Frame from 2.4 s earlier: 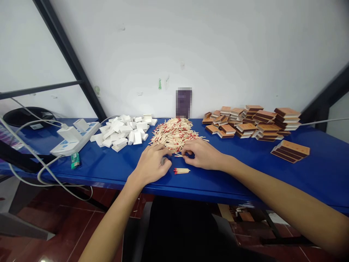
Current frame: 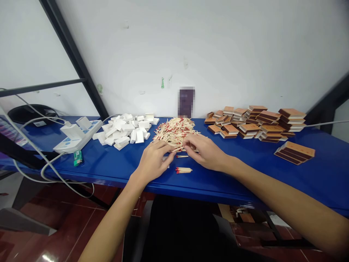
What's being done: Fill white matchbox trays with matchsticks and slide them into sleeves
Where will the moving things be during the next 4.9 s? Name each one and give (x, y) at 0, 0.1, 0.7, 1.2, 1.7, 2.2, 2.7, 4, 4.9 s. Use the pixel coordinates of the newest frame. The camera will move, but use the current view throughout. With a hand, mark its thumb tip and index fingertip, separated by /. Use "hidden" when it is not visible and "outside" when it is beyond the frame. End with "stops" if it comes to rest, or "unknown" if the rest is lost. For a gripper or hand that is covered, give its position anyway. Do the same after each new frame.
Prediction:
left hand: (175, 152)/(176, 152) (175, 151)/(177, 153) (161, 140)/(162, 145) (163, 146)/(162, 152) (172, 155)/(174, 159) (176, 161)/(180, 157) (176, 162)/(181, 158) (169, 157)/(177, 156) (172, 157)/(178, 158)
right hand: (186, 147)/(186, 150) (185, 147)/(184, 149) (181, 150)/(180, 152) (192, 147)/(188, 149) (191, 150)/(192, 150) (192, 149)/(194, 151) (190, 148)/(193, 151) (185, 157)/(186, 159) (181, 175)/(185, 164)

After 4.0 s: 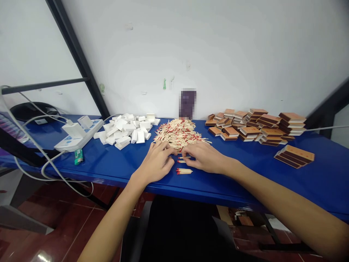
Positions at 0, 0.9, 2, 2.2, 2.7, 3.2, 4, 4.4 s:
left hand: (170, 158)/(177, 156) (172, 157)/(179, 159) (178, 163)/(180, 162) (174, 159)/(178, 159) (175, 159)/(178, 159) (171, 156)/(175, 154) (172, 158)/(176, 158) (170, 157)/(171, 159)
right hand: (186, 158)/(186, 160) (182, 176)/(185, 165) (188, 153)/(191, 157) (191, 153)/(191, 156) (196, 154)/(194, 154) (189, 153)/(190, 156) (187, 154)/(190, 157) (187, 155)/(189, 158)

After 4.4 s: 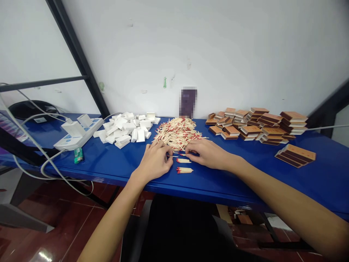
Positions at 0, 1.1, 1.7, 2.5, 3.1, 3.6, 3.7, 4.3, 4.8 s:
left hand: (170, 156)/(171, 158) (174, 156)/(178, 153) (173, 156)/(174, 157) (172, 152)/(172, 154) (170, 150)/(173, 151) (170, 148)/(177, 145) (171, 148)/(177, 147) (172, 150)/(174, 152) (171, 152)/(173, 154)

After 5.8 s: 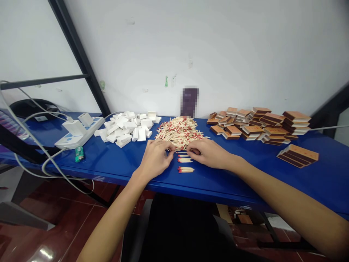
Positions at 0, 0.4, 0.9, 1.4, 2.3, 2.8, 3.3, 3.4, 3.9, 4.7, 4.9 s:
white matchbox tray: hidden hidden hidden hidden hidden hidden hidden hidden (165, 159) (171, 164) (171, 164)
bunch of red-tipped matchsticks: (186, 170) (186, 170) (186, 170) (186, 170) (186, 170) (186, 170) (186, 170) (185, 170) (185, 167) (188, 162) (188, 161)
left hand: (172, 151)/(175, 153) (172, 152)/(174, 153) (171, 152)/(174, 154) (172, 150)/(175, 151) (174, 152)/(183, 150) (174, 154)/(179, 153) (174, 151)/(179, 153) (173, 149)/(178, 153) (168, 141)/(169, 149) (169, 173)/(163, 163) (172, 173)/(168, 163)
right hand: (189, 153)/(191, 157) (190, 152)/(192, 157) (189, 154)/(190, 157) (187, 155)/(187, 158) (186, 157)/(184, 159) (185, 160)/(185, 159) (183, 163)/(185, 163) (182, 168)/(185, 163) (184, 171)/(186, 167) (187, 165)/(188, 165) (189, 163)/(189, 164)

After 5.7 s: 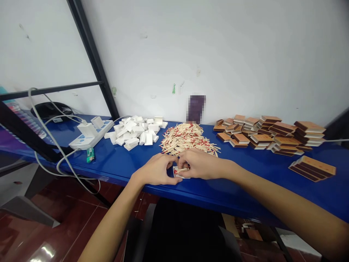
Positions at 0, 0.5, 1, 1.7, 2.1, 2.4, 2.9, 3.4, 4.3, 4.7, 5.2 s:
left hand: (182, 180)/(175, 171) (176, 182)/(175, 172) (178, 181)/(176, 172) (183, 178)/(179, 170) (185, 178)/(177, 170) (186, 176)/(181, 169) (182, 171)/(179, 167) (178, 157)/(182, 162) (184, 177)/(181, 168) stops
right hand: (182, 175)/(183, 176) (194, 173)/(189, 162) (197, 171)/(200, 171) (185, 172)/(186, 172) (182, 172)/(180, 172) (197, 166)/(195, 165) (201, 167)/(202, 168) (192, 171)/(192, 172) (190, 177)/(190, 168) (188, 175)/(186, 171) (190, 169)/(188, 172)

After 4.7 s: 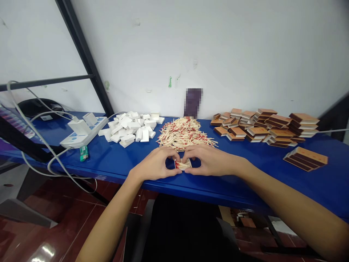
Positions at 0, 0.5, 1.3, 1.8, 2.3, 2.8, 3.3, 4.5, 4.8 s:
white matchbox tray: (183, 164) (184, 166) (187, 170) stops
left hand: (182, 172)/(180, 164) (182, 172)/(181, 165) (184, 169)/(181, 160) (172, 154)/(174, 154) (174, 155)/(176, 155) (175, 156)/(176, 156) (175, 156)/(176, 156) (179, 159)/(179, 161) (178, 159)/(179, 161)
right hand: (186, 171)/(184, 166) (188, 164)/(186, 167) (207, 151)/(207, 153) (200, 156)/(200, 158) (204, 151)/(205, 151) (203, 156)/(202, 154) (194, 157)/(193, 159) (205, 154)/(207, 155) (199, 154)/(199, 155)

